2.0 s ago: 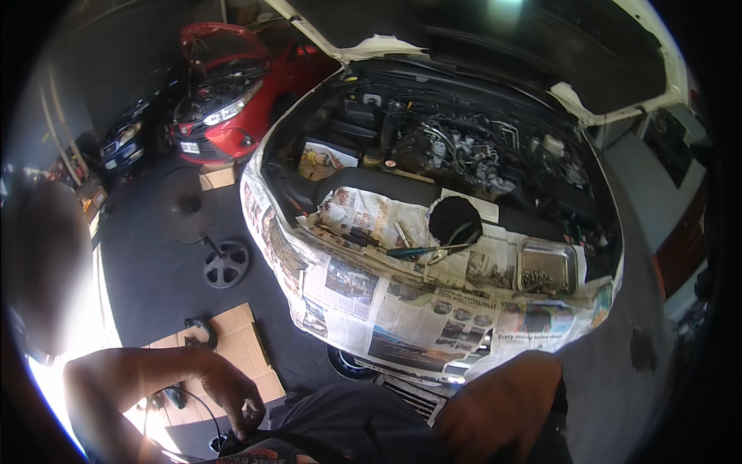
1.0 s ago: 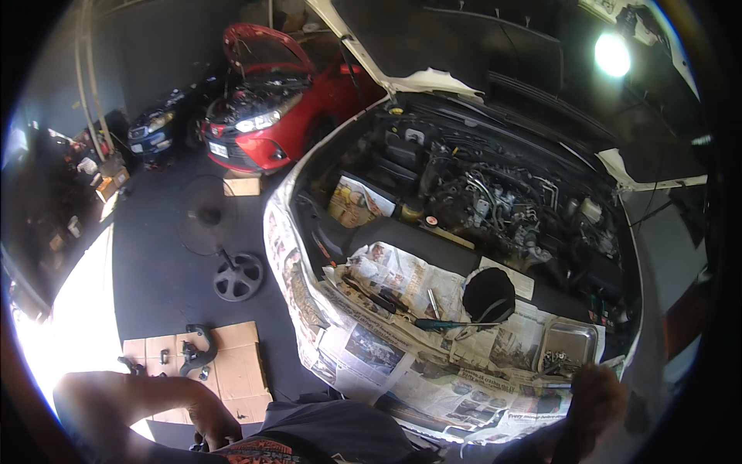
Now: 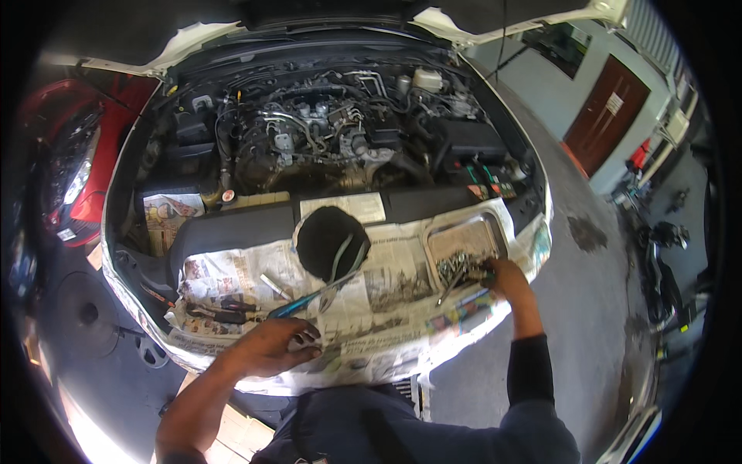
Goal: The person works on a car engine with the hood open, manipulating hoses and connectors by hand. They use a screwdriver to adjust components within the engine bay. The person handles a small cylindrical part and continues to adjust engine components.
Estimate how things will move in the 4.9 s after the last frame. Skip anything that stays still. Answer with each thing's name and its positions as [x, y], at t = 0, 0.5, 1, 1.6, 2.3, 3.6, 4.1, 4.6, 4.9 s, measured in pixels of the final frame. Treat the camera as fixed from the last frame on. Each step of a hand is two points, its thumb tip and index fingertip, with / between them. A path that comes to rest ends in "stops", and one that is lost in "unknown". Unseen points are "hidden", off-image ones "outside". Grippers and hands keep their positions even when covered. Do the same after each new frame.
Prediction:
small cream-colored bottle: hidden [453, 237] [394, 165] [372, 149] [362, 140] [323, 127] [321, 130] [319, 131] [316, 133]
green cap with white applicator brush: hidden [472, 228] [406, 159] [382, 145] [372, 132] [364, 102] stops
left hand: [317, 355]/[312, 339] [451, 253]/[439, 237] [393, 161]/[390, 174] [368, 145]/[370, 155] [355, 137]/[361, 150] [315, 130]/[329, 136] [313, 130]/[324, 133] stops
right hand: [484, 282]/[487, 266] [468, 234]/[462, 228] [405, 147]/[407, 163] [374, 132]/[384, 148] [368, 129]/[371, 132] [359, 105]/[365, 96] [361, 104]/[368, 101] [362, 107]/[367, 103] [365, 99]/[371, 99]

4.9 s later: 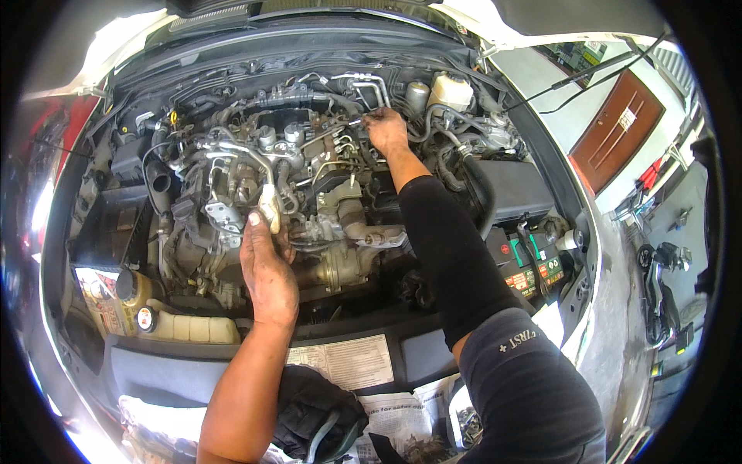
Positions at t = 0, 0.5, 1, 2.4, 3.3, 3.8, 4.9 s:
small cream-colored bottle: [268, 209] [268, 211] [293, 204] [236, 328] [255, 324] [257, 324] [263, 320]
green cap with white applicator brush: [366, 119] [376, 114] [369, 115] [370, 120] [355, 130] [351, 134] [350, 133]
left hand: [253, 214]/[278, 210] [251, 215]/[277, 213] [275, 212]/[299, 217] [253, 347]/[232, 326] [270, 339]/[256, 322] stops
right hand: [362, 119]/[370, 118] [379, 110]/[385, 112] [366, 112]/[373, 112] [369, 126]/[370, 124] [351, 136]/[354, 125] stops

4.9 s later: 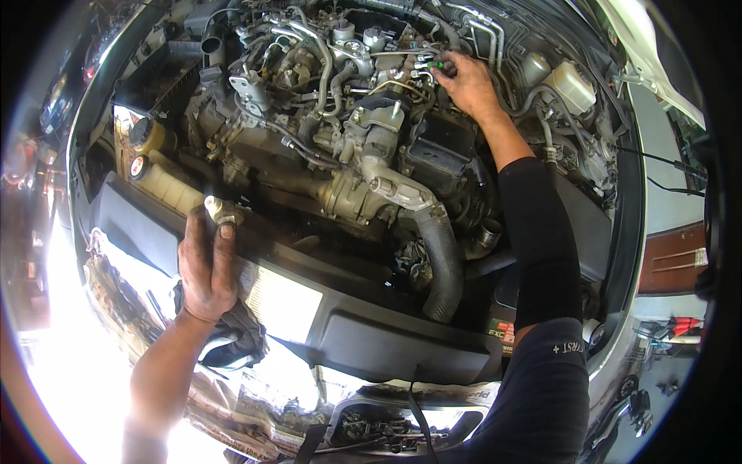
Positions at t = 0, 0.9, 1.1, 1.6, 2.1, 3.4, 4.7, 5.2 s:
green cap with white applicator brush: [438, 65] [435, 65] [433, 66] [433, 66] [436, 65] [463, 58] [468, 84] [463, 86]
right hand: [433, 71]/[442, 56] [431, 71]/[439, 57] [431, 72]/[438, 58] [431, 72]/[438, 59] [433, 70]/[439, 56] [456, 62]/[466, 56] [464, 87]/[476, 75] [461, 87]/[473, 80]

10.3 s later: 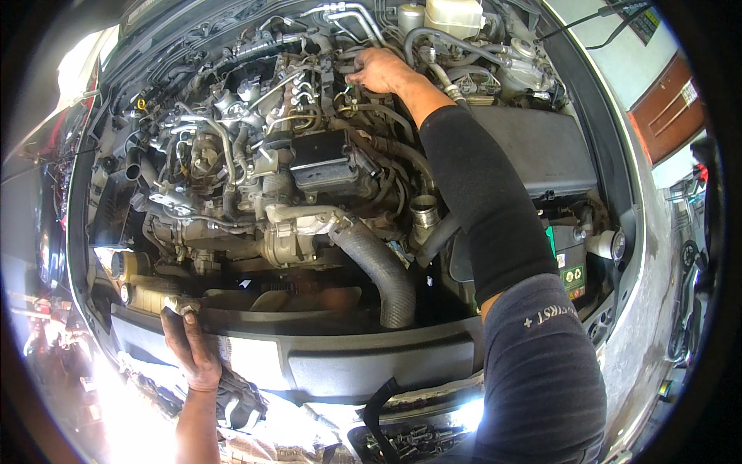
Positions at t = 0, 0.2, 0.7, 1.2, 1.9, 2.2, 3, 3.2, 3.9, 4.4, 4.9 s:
small cream-colored bottle: [181, 305] [181, 305] [202, 301] [207, 301] [200, 304] stops
green cap with white applicator brush: [351, 81] [351, 72] [173, 225] [194, 273] [184, 251] [279, 59] [319, 72] [321, 76] [317, 76] stops
left hand: [183, 315]/[187, 303] [184, 315]/[188, 304] [207, 312]/[199, 297] [212, 313]/[202, 296] [204, 315]/[200, 300] stops
right hand: [346, 80]/[360, 68] [344, 70]/[359, 59] [186, 228]/[181, 209] [208, 283]/[192, 264] [194, 253]/[194, 238] [275, 53]/[282, 49] [314, 79]/[321, 67] [313, 83]/[318, 70] [310, 84]/[314, 73] stops

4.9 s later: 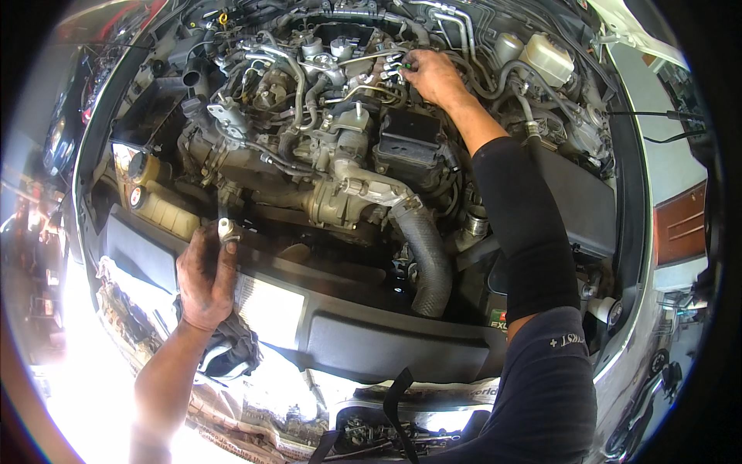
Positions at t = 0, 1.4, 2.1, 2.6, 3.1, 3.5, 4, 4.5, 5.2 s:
small cream-colored bottle: [227, 231] [227, 232] [224, 233] [236, 227] [261, 227] [270, 243] [280, 257] [279, 266] [253, 271]
green cap with white applicator brush: [409, 66] [413, 53] [455, 56] [437, 35] [259, 187] [246, 209] [286, 223] [426, 59] [425, 64]
left hand: [229, 242]/[227, 228] [228, 243]/[227, 227] [225, 246]/[219, 229] [236, 242]/[233, 227] [258, 247]/[248, 236] [266, 264]/[261, 249] [273, 269]/[268, 257] [267, 280]/[270, 262] [247, 285]/[245, 261]
right hand: [401, 71]/[409, 61] [404, 59]/[415, 49] [453, 56]/[455, 56] [436, 29]/[435, 38] [252, 197]/[263, 177] [237, 226]/[252, 207] [273, 242]/[291, 224] [413, 59]/[431, 51] [415, 70]/[431, 56]

